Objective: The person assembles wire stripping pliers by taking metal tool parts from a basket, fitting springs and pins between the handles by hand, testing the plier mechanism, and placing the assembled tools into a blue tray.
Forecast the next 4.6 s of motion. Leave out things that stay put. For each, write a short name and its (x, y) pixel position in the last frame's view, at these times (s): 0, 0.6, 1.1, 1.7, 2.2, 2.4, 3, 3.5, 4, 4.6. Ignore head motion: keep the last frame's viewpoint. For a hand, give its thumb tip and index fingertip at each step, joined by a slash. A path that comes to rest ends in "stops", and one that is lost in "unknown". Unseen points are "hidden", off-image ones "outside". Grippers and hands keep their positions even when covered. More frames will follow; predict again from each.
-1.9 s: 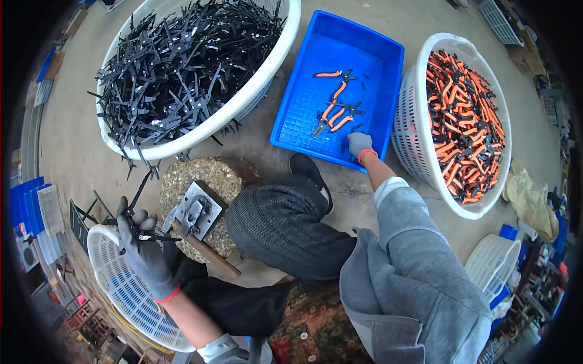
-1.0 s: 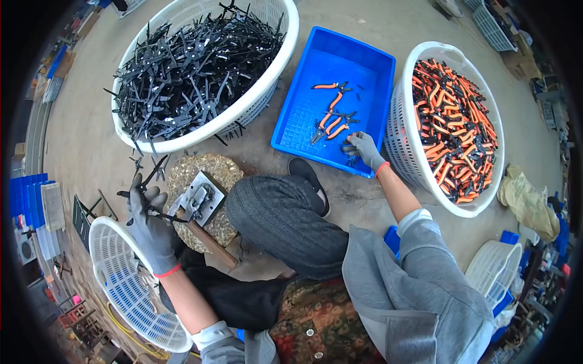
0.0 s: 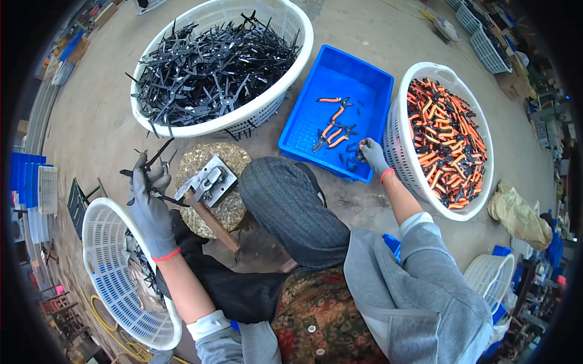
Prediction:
black metal wire stripper: (147, 179) (150, 178) (149, 179) (150, 179) (150, 178) (151, 177) (152, 181) (171, 166) (176, 168) (153, 172)
left hand: (146, 174)/(145, 158) (139, 170)/(150, 157) (140, 172)/(149, 158) (140, 171)/(149, 158) (141, 172)/(151, 158) (140, 171)/(150, 159) (141, 172)/(151, 158) (189, 161)/(177, 140) (188, 164)/(167, 141) (159, 167)/(159, 147)
right hand: (359, 145)/(360, 145) (356, 168)/(357, 165) (348, 155)/(350, 157) (362, 133)/(363, 135) (369, 132)/(372, 129) (372, 129)/(374, 126) (379, 131)/(379, 129) (264, 118)/(268, 111) (187, 152)/(192, 142) (315, 120)/(316, 117)

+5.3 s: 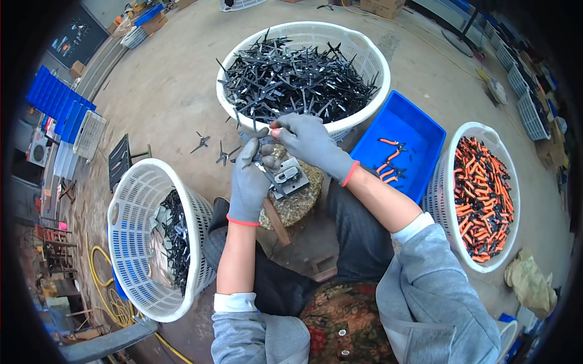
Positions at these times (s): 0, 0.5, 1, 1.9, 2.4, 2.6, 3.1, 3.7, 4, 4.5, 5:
black metal wire stripper: (260, 153) (214, 158) (206, 161) (242, 146) (241, 144) (241, 147) (214, 154) (207, 159) (198, 160) (187, 162) (195, 161)
small black spring: hidden hidden hidden hidden (394, 171) (392, 137) hidden hidden hidden hidden (254, 164)
left hand: (252, 141)/(266, 131) (199, 148)/(215, 136) (190, 150)/(207, 139) (233, 133)/(247, 129) (231, 132)/(246, 126) (230, 136)/(248, 129) (197, 149)/(215, 138) (189, 156)/(205, 144) (185, 157)/(200, 144) (169, 159)/(187, 144) (175, 158)/(199, 142)
right hand: (275, 134)/(277, 130) (307, 149)/(304, 145) (417, 136)/(414, 137) (401, 189)/(399, 190) (391, 172)/(392, 172) (396, 133)/(393, 135) (274, 123)/(274, 120) (252, 266)/(247, 258) (263, 267)/(258, 261) (275, 275)/(269, 271) (254, 164)/(255, 161)

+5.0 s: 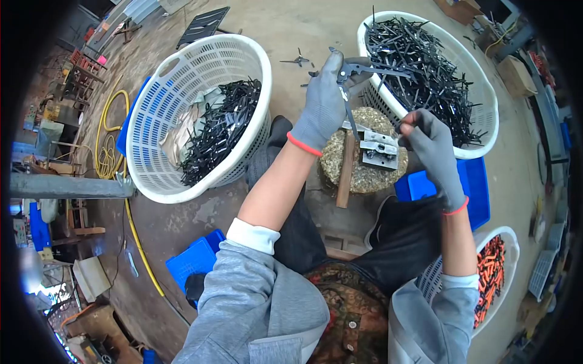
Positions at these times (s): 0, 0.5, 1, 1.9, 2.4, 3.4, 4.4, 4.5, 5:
black metal wire stripper: (346, 73) (376, 83) (388, 97) (395, 108) (397, 121) (425, 108) (402, 130) (403, 130) (400, 123)
small black spring: (400, 125) (400, 95) (396, 104) (398, 115) (395, 130) hidden hidden hidden hidden
left hand: (331, 52)/(362, 60) (367, 66)/(393, 75) (383, 73)/(406, 88) (400, 84)/(419, 102) (404, 102)/(410, 122) (401, 113)/(397, 116) (396, 138)/(399, 138) (401, 135)/(402, 136) (403, 126)/(403, 132)
right hand: (402, 126)/(401, 123) (404, 99)/(399, 98) (403, 106)/(397, 105) (404, 115)/(398, 108) (413, 131)/(405, 158) (438, 118)/(407, 118) (402, 147)/(398, 163) (402, 147)/(398, 161) (399, 142)/(393, 155)

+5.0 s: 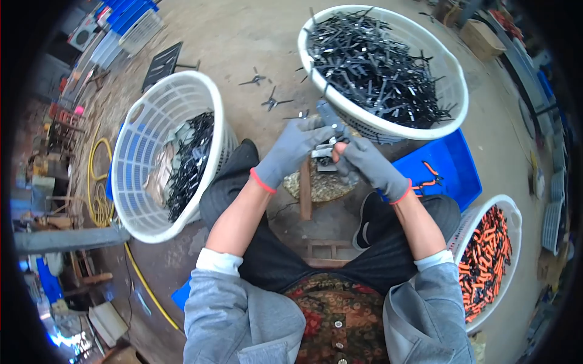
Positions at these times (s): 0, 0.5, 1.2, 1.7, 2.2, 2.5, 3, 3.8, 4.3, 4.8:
black metal wire stripper: (335, 126) (240, 108) hidden hidden hidden hidden hidden hidden hidden hidden
black metal wire stripper: hidden hidden hidden hidden (403, 87) (375, 96) (375, 101) (352, 116) (350, 117) (337, 132)
left hand: (334, 130)/(339, 134) (234, 97)/(246, 93) (219, 124)/(218, 117) (335, 142)/(336, 128) (333, 122)/(331, 111) (351, 130)/(353, 146) (364, 157)/(360, 168) (352, 129)/(355, 109) (350, 117)/(362, 123) (297, 86)/(355, 105)
right hand: (338, 146)/(336, 160) (321, 148)/(326, 141) (343, 145)/(348, 145) (399, 111)/(394, 106) (409, 75)/(408, 89) (384, 102)/(379, 123) (384, 106)/(356, 124) (353, 137)/(348, 149) (345, 138)/(346, 153) (332, 154)/(330, 163)

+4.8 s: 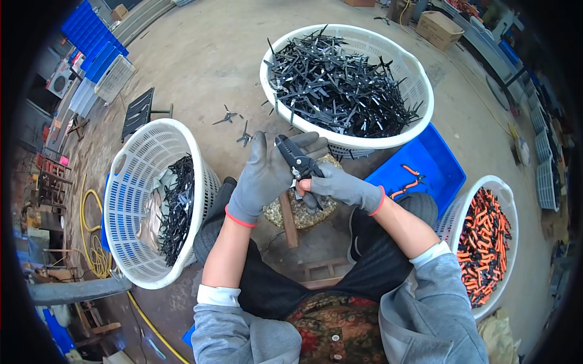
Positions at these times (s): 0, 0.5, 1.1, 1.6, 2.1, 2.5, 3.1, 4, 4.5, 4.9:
black metal wire stripper: (302, 164) (183, 162) hidden hidden hidden hidden hidden hidden hidden hidden
black metal wire stripper: hidden hidden hidden (308, 107) (303, 111) (338, 128) (330, 138) (325, 148) (320, 173) (327, 168)
left hand: (255, 130)/(314, 134) (183, 159)/(184, 151) (212, 163)/(211, 158) (278, 151)/(276, 145) (296, 140)/(305, 154) (318, 160)/(324, 173) (323, 156)/(331, 149) (285, 121)/(309, 132) (264, 127)/(281, 132) (267, 126)/(283, 132)
right hand: (300, 185)/(301, 193) (308, 182)/(315, 173) (330, 107)/(335, 117) (314, 103)/(312, 110) (333, 128)/(324, 136) (353, 128)/(318, 137) (343, 140)/(326, 163) (327, 164)/(324, 179) (330, 182)/(335, 177) (341, 174)/(342, 169)

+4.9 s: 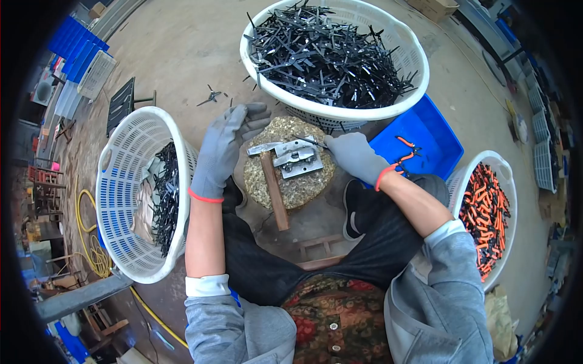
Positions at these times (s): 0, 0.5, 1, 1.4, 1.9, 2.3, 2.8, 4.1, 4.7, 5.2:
black metal wire stripper: (315, 143) (317, 133) (249, 130) (167, 199) hidden hidden hidden hidden hidden hidden
black metal wire stripper: hidden hidden hidden hidden hidden hidden (308, 84) (300, 123) (306, 108) (289, 128)
left hand: (240, 103)/(261, 108) (240, 107)/(260, 112) (233, 116)/(253, 115) (174, 205)/(169, 203) (244, 126)/(246, 113) (265, 130)/(261, 120) (273, 126)/(267, 110) (295, 125)/(296, 132) (294, 120)/(303, 115) (263, 107)/(306, 103)
right hand: (331, 149)/(332, 144) (316, 151)/(323, 163) (288, 159)/(285, 152) (293, 159)/(292, 154) (313, 87)/(322, 83) (315, 86)/(318, 86) (313, 95)/(317, 89) (296, 138)/(294, 152) (308, 128)/(307, 148) (296, 146)/(292, 168)

